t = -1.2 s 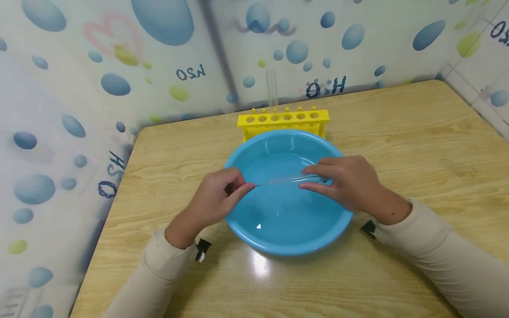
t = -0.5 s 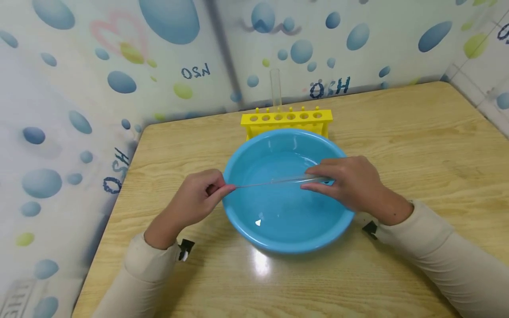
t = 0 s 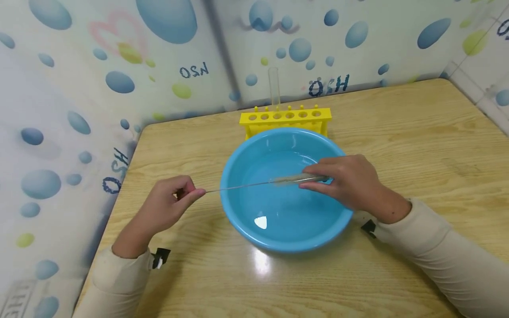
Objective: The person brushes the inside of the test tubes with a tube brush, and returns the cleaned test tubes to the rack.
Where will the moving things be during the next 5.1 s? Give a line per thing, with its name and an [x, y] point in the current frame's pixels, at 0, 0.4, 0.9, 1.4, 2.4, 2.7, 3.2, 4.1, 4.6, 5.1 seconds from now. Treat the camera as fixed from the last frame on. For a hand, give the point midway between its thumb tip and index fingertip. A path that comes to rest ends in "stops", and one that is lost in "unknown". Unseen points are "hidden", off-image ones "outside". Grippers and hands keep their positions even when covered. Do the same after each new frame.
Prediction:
wire test tube brush: [261, 184] [259, 180] [259, 177] [261, 175] [300, 176] stops
left hand: [194, 197] [196, 192] [197, 189] [200, 187] [240, 189] [242, 189] [238, 187] [249, 188] [240, 190] [241, 188]

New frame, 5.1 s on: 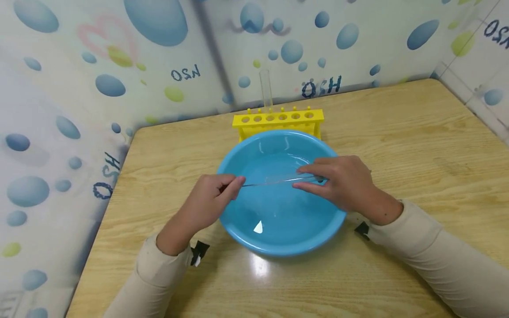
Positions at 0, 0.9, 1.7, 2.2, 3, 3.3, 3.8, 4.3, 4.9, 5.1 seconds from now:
wire test tube brush: [293, 180] [295, 177] [294, 180] [287, 180] [260, 183] [254, 185] [253, 178] [252, 179] [255, 177] [255, 176]
left hand: [234, 192] [241, 194] [232, 197] [222, 194] [190, 201] [184, 201] [183, 197] [183, 193] [188, 193] [190, 192]

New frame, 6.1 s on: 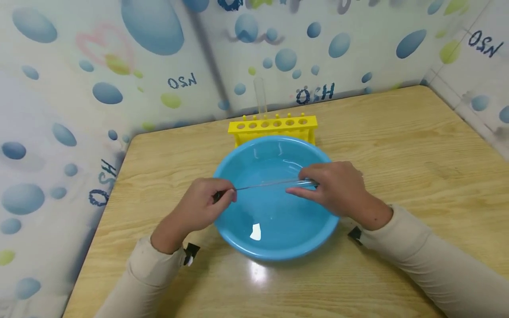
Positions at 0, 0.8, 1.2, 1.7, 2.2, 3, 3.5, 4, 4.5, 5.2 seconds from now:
left hand: [230, 197] [225, 197] [224, 198] [227, 198] [233, 198] [235, 184] [237, 187] [237, 192] [234, 188] [232, 189]

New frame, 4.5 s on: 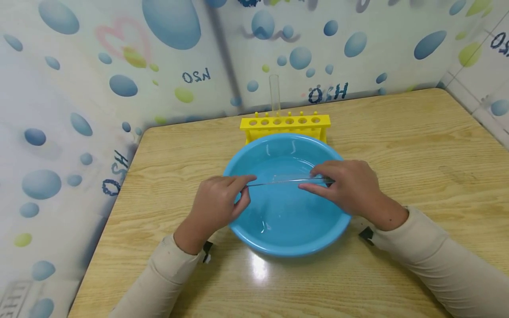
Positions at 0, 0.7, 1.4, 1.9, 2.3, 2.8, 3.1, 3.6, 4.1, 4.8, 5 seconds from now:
wire test tube brush: [299, 181] [298, 181] [299, 181] [299, 182] [298, 183] [298, 183] [299, 184] [286, 182] [275, 178] stops
clear glass test tube: [312, 180] [311, 180] [311, 180] [312, 181] [311, 181] [310, 181] [309, 183] [313, 179] [327, 174] [351, 172] [356, 173]
left hand: [246, 183] [244, 183] [244, 188] [243, 191] [237, 197] [243, 196] [244, 199] [227, 198] [212, 196] [209, 199] [208, 200]
right hand: [302, 186] [303, 186] [303, 186] [304, 187] [303, 186] [302, 186] [302, 187] [304, 185] [315, 181] [342, 183] [348, 182]

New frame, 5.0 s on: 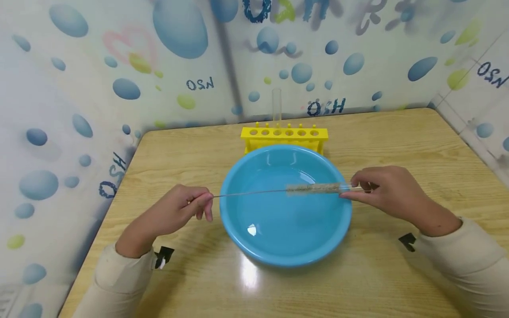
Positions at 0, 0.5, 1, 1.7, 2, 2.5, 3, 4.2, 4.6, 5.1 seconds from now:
wire test tube brush: [272, 191] [268, 192] [256, 191] [272, 194] [272, 195] stops
clear glass test tube: [352, 187] [364, 188] [375, 182] [346, 102] [330, 89] [322, 96] [319, 110] stops
left hand: [208, 208] [203, 206] [193, 203] [222, 188] [222, 191] [223, 195] [221, 198] stops
right hand: [345, 195] [354, 196] [365, 187] [330, 122] [317, 106] [311, 112] [309, 123] [319, 99] [281, 112] [270, 113]

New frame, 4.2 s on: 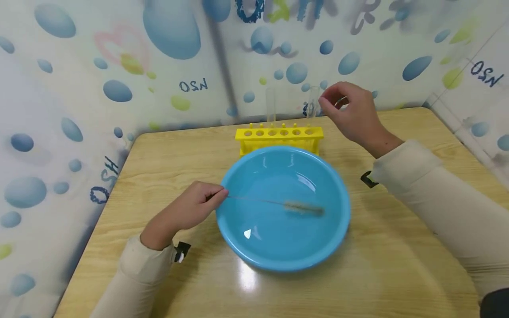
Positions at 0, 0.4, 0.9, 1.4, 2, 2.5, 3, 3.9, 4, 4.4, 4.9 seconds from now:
wire test tube brush: [270, 201] [269, 202] [269, 202] [269, 202] [269, 203] [269, 203] [270, 202] [264, 200] [264, 199] [249, 196] [237, 191]
clear glass test tube: [271, 113] [271, 113] [272, 112] [271, 107] [284, 81] [344, 100] [359, 147] [328, 178] stops
left hand: [220, 202] [219, 203] [220, 203] [219, 203] [220, 204] [221, 203] [220, 203] [213, 197] [213, 197] [197, 190] [179, 182]
right hand: [314, 100] [276, 113] [265, 114] [265, 111] [277, 79] [335, 105] [350, 151] [315, 180] stops

